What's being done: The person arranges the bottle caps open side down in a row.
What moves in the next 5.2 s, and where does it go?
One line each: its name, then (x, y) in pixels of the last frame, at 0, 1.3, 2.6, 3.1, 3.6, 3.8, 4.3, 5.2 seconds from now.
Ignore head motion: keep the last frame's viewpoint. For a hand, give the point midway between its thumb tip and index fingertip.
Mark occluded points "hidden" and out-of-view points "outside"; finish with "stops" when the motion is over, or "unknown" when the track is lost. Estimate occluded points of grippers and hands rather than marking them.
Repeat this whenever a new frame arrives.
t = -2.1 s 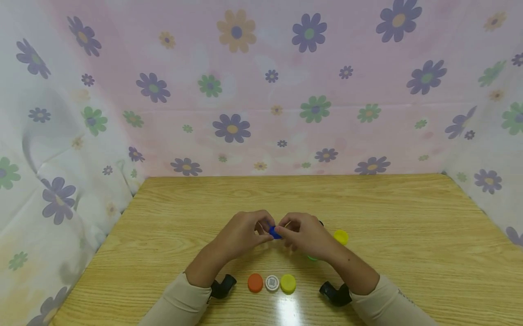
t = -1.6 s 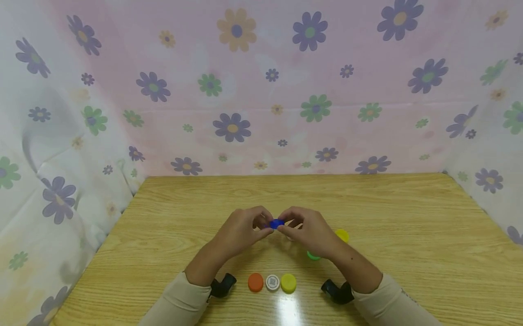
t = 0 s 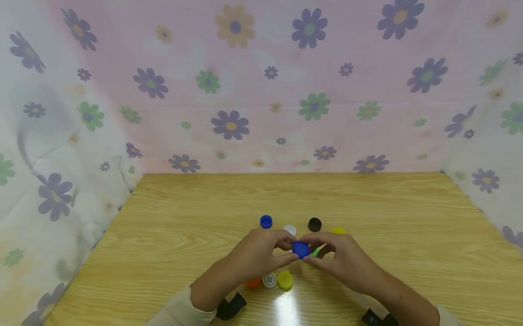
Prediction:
blue bottle cap: (301, 250) (304, 278) stops
left hand: (304, 253) (305, 284) (305, 285) (304, 285) (296, 255) (286, 238) (270, 222) (268, 223)
right hand: (304, 252) (308, 282) (307, 285) (307, 285) (309, 268) (306, 253) (289, 225) (273, 223)

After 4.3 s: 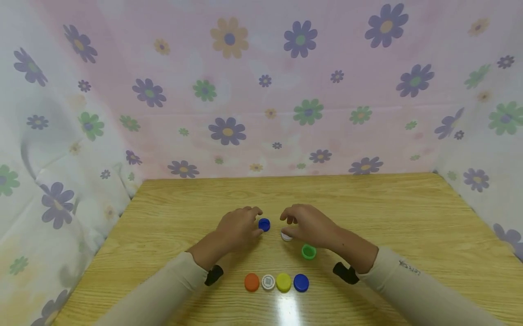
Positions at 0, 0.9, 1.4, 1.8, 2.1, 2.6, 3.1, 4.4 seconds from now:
blue bottle cap: (264, 225) (264, 224) (264, 224) (265, 224) (266, 222) (266, 216) (265, 214) (294, 220)
left hand: (267, 225) (266, 226) (266, 227) (267, 226) (270, 223) (269, 219) (269, 219) (301, 223)
right hand: (286, 228) (271, 226) (271, 227) (271, 227) (273, 226) (273, 219) (272, 216) (301, 225)

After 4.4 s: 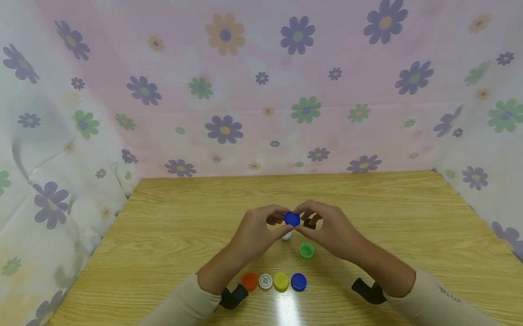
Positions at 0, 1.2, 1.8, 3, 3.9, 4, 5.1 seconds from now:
blue bottle cap: (292, 219) (317, 254) (316, 267) (316, 279) stops
left hand: (298, 222) (325, 259) (320, 273) (319, 286) (319, 286) (320, 285) (303, 260)
right hand: (299, 224) (324, 257) (321, 270) (320, 284) (323, 283) (325, 281) (315, 255)

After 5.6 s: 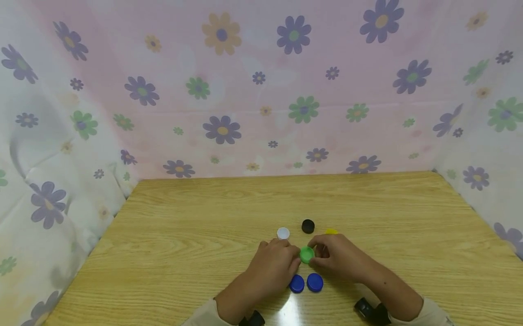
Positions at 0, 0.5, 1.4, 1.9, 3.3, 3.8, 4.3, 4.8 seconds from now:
green bottle cap: (306, 255) (307, 247) (305, 244) (306, 244) (326, 248) (329, 261) (329, 266) (331, 273)
left hand: (305, 261) (304, 247) (309, 246) (309, 248) (333, 253) (336, 267) (335, 271) (334, 278)
right hand: (312, 259) (311, 249) (312, 240) (313, 243) (334, 254) (336, 265) (337, 272) (336, 278)

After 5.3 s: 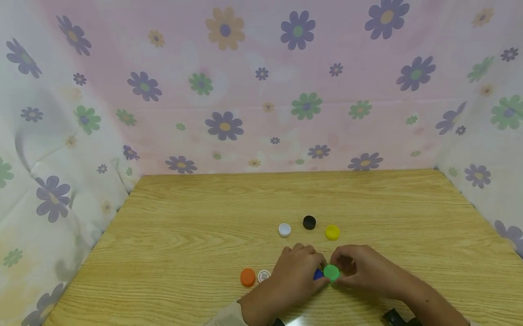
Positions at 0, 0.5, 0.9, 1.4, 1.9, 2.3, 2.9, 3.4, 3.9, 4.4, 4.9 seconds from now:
white bottle cap with blue label: (284, 230) (284, 230) (284, 230) (284, 230) (284, 230) (284, 230) (285, 229) (284, 230) (283, 228) (284, 218) (284, 214)
left hand: (335, 277) (336, 279) (335, 279) (335, 274) (295, 235) (284, 231) (282, 229) (284, 231) (284, 230) (285, 222) (288, 217)
right hand: (337, 278) (336, 280) (337, 282) (339, 281) (328, 253) (303, 238) (294, 232) (292, 234) (292, 232) (293, 223) (289, 213)

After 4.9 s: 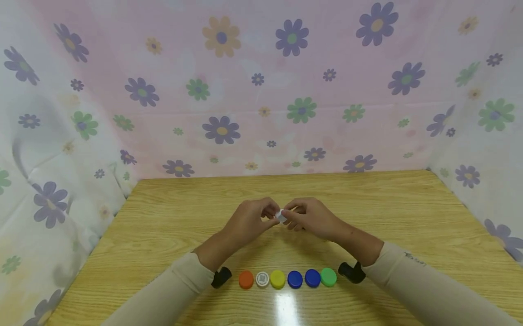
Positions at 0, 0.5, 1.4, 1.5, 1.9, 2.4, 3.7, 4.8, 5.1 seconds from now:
white bottle cap with blue label: (281, 216) (282, 213) (320, 227) (327, 231) (345, 246) (346, 259) (344, 274) stops
left hand: (285, 219) (288, 218) (325, 231) (333, 234) (351, 249) (352, 260) (352, 279) (348, 270) (332, 247)
right hand: (286, 215) (288, 215) (325, 230) (332, 233) (351, 248) (353, 261) (349, 277) (352, 274) (351, 247)

